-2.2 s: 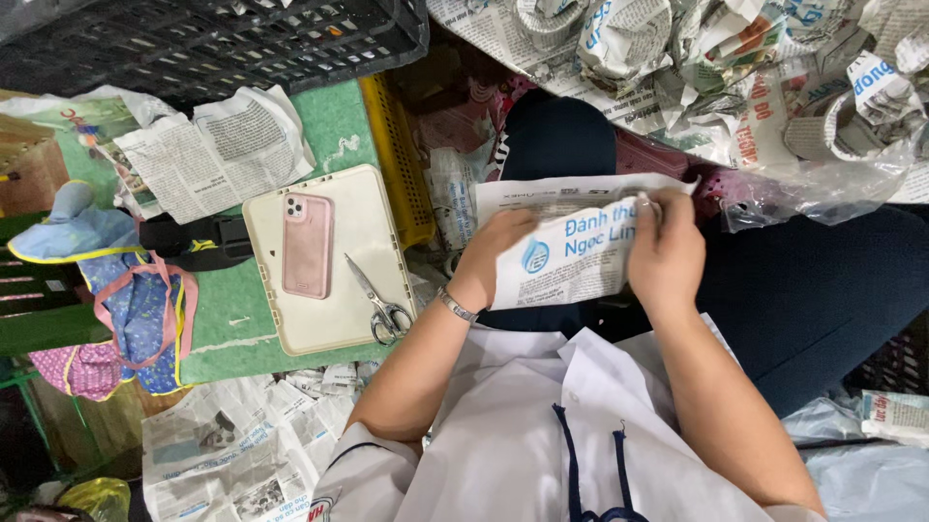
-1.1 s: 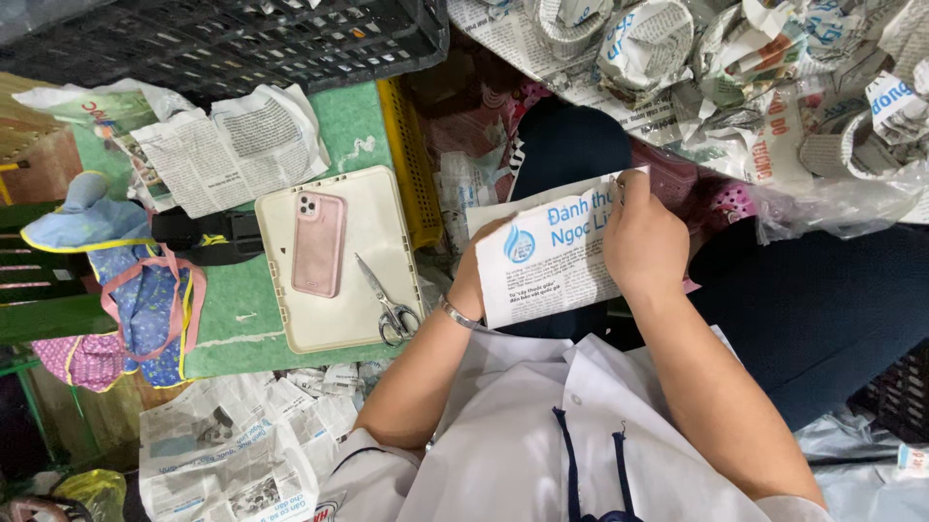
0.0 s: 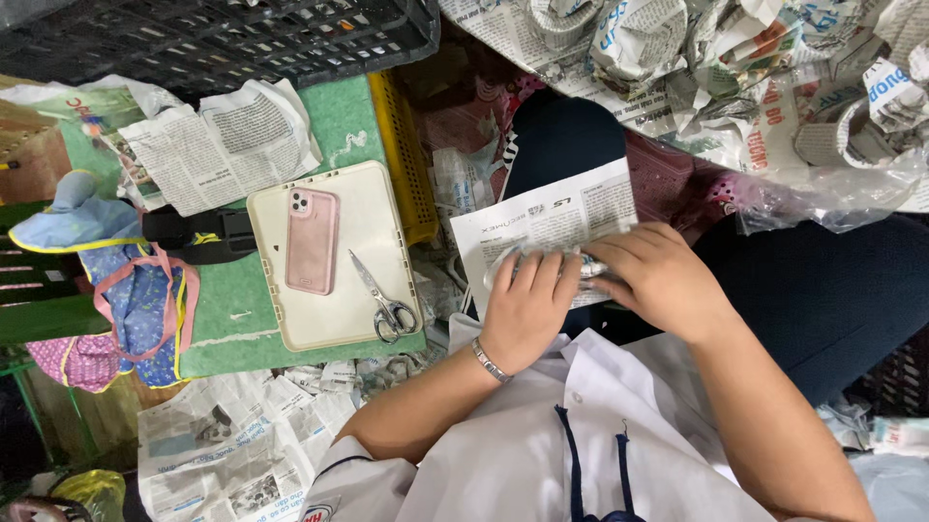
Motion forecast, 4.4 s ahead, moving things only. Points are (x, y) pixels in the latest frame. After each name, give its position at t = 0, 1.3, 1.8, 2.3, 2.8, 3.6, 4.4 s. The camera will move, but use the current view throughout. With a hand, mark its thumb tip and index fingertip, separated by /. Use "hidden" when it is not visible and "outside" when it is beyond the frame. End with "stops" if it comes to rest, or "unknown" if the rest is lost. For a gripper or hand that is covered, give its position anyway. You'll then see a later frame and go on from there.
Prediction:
left hand: (570, 285)/(574, 251) (580, 308)/(567, 237) (574, 301)/(565, 237) (575, 299)/(564, 235) (569, 299)/(597, 257) (578, 298)/(592, 258) (534, 297)/(549, 282)
right hand: (597, 284)/(588, 245) (687, 248)/(668, 228) (608, 267)/(608, 235) (579, 293)/(601, 221) (591, 291)/(631, 208) (623, 248)/(607, 239) (608, 317)/(574, 293)

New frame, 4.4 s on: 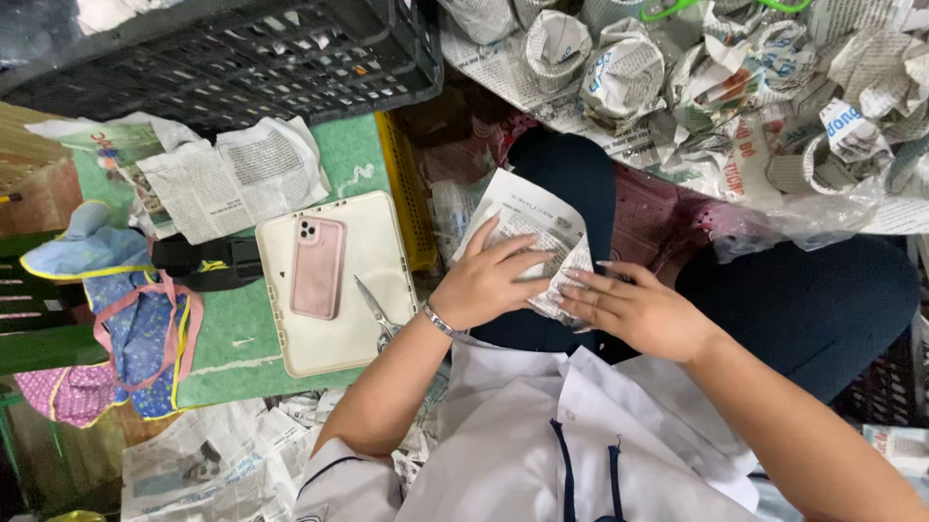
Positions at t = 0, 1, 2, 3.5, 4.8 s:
newspaper wrapping bundle: (534, 246) (538, 232) (545, 227) (654, 273) (637, 317)
left hand: (526, 305)/(540, 290) (555, 318)/(554, 282) (542, 279)/(504, 237) (605, 318)/(591, 263) (617, 343)/(609, 298)
right hand: (596, 322)/(564, 300) (564, 308)/(568, 290) (556, 302)/(554, 285) (628, 288)/(631, 270) (654, 319)/(646, 277)

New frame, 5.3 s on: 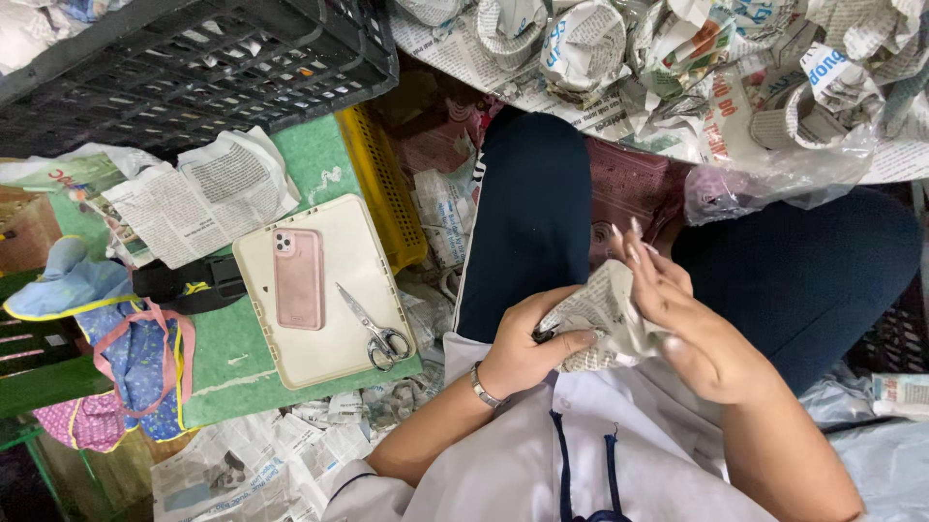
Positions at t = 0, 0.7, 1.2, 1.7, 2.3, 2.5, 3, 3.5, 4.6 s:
newspaper wrapping bundle: (601, 319) (607, 351) (606, 349) (606, 309) (643, 263) (660, 239) (718, 189) (721, 122) (718, 108)
left hand: (593, 337)/(584, 289) (591, 354)/(599, 314) (587, 323)/(595, 313) (574, 290)/(569, 283) (618, 220)/(610, 241) (647, 190)/(633, 211) (653, 152)/(656, 138) (655, 180)/(649, 187) (678, 190)/(680, 173)
right hand: (641, 333)/(626, 261) (645, 346)/(605, 321) (669, 308)/(651, 347) (678, 253)/(640, 283) (703, 227)/(672, 223) (711, 246)/(672, 228) (742, 226)/(716, 201) (737, 152)/(722, 138) (722, 139)/(740, 156)

